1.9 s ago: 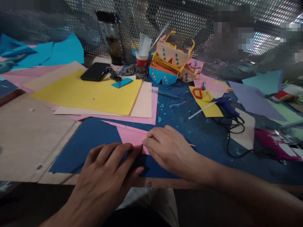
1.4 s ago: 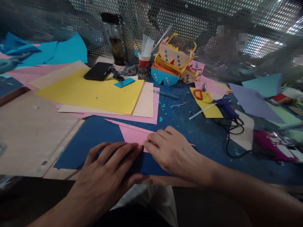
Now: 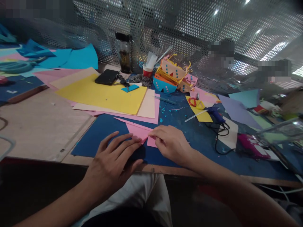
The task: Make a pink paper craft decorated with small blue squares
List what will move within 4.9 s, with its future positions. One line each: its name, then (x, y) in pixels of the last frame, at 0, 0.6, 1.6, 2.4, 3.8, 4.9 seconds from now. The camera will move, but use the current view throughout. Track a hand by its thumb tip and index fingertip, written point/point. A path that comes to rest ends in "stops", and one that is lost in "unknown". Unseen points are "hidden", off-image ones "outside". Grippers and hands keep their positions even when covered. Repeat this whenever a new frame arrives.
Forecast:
left hand: (139, 156)/(143, 144) (132, 153)/(142, 141) (135, 140)/(145, 144) (135, 144)/(145, 145) stops
right hand: (158, 137)/(149, 137) (154, 139)/(149, 138) (151, 143)/(151, 144) (156, 143)/(153, 147) (152, 142)/(152, 146) (156, 142)/(154, 147)

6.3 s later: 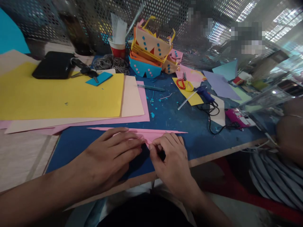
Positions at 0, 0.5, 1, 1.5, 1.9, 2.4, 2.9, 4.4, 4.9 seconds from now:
right hand: (155, 144)/(153, 151) (154, 144)/(153, 152) (152, 142)/(154, 153) (155, 144)/(153, 152) (154, 144)/(154, 152) (155, 145)/(154, 152) (154, 144)/(154, 151) (160, 152)/(148, 149) (158, 152)/(148, 149)

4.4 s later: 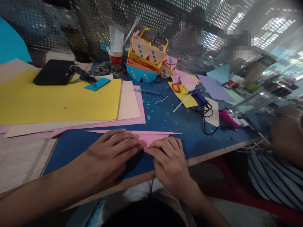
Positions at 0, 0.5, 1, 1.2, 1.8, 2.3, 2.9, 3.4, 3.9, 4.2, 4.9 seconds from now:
left hand: (126, 155)/(144, 148) (125, 156)/(144, 148) (125, 157)/(144, 148) (126, 156)/(145, 148) (125, 155)/(144, 148) (123, 154)/(143, 147) (119, 153)/(140, 148) (118, 158)/(136, 149) (124, 159)/(136, 150) (124, 160)/(136, 149) (127, 162)/(135, 151)
right hand: (156, 153)/(144, 150) (154, 152)/(144, 150) (153, 154)/(144, 151) (152, 156)/(143, 150) (158, 154)/(145, 149) (156, 156)/(143, 150) (161, 152)/(145, 146) (152, 149)/(140, 142) (149, 150)/(140, 143) (154, 153)/(142, 147) (156, 155)/(144, 153)

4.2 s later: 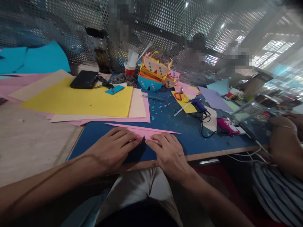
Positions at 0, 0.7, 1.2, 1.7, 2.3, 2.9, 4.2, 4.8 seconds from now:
folded pink paper glasses: (144, 132) (144, 133) (145, 133) (144, 132) (145, 133) (145, 133) (152, 116) (132, 103)
left hand: (131, 150)/(141, 142) (133, 152)/(140, 143) (125, 149)/(143, 141) (130, 149)/(143, 142) (131, 151)/(145, 141) (130, 152)/(142, 143) (137, 133)/(136, 132) (135, 109)/(129, 107)
right hand: (156, 146)/(146, 141) (157, 149)/(147, 146) (157, 149)/(146, 141) (154, 146)/(144, 138) (153, 146)/(145, 140) (164, 140)/(154, 135) (179, 102)/(153, 102) (150, 105)/(146, 106)

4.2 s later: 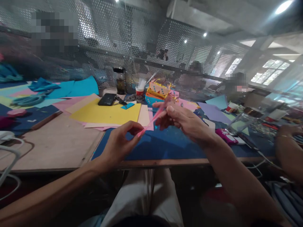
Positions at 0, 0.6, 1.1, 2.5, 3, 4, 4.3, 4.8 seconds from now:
folded pink paper glasses: (152, 120) (140, 114) (145, 114) (142, 115) (143, 116) (154, 132) (153, 137) (156, 137)
left hand: (143, 133)/(143, 133) (142, 118)/(138, 117) (141, 118)/(140, 120) (142, 119)/(142, 120) (145, 121)/(144, 121) (146, 132)/(150, 132) (147, 138)/(150, 138) (148, 145)/(155, 143)
right hand: (165, 109)/(153, 111) (152, 115)/(150, 116) (158, 113)/(154, 113) (157, 116)/(154, 116) (153, 116)/(153, 118) (160, 126)/(154, 122) (167, 140)/(162, 134) (172, 168)/(165, 154)

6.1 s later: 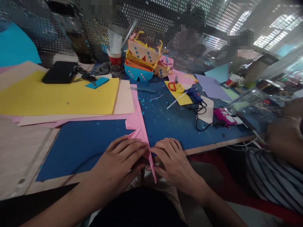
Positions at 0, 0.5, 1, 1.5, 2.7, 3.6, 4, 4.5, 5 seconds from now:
left hand: (144, 160)/(150, 150) (141, 158)/(150, 152) (138, 156)/(150, 150) (141, 151)/(147, 148) (138, 152)/(145, 147) (139, 152)/(146, 150) (141, 151)/(147, 150) (140, 148)/(142, 153) (141, 147)/(141, 153)
right hand: (151, 164)/(149, 152) (150, 162)/(149, 151) (150, 151)/(149, 149) (147, 146)/(151, 147) (145, 142)/(153, 145) (150, 152)/(149, 150) (147, 149)/(149, 150) (147, 147)/(150, 148) (150, 145)/(150, 145)

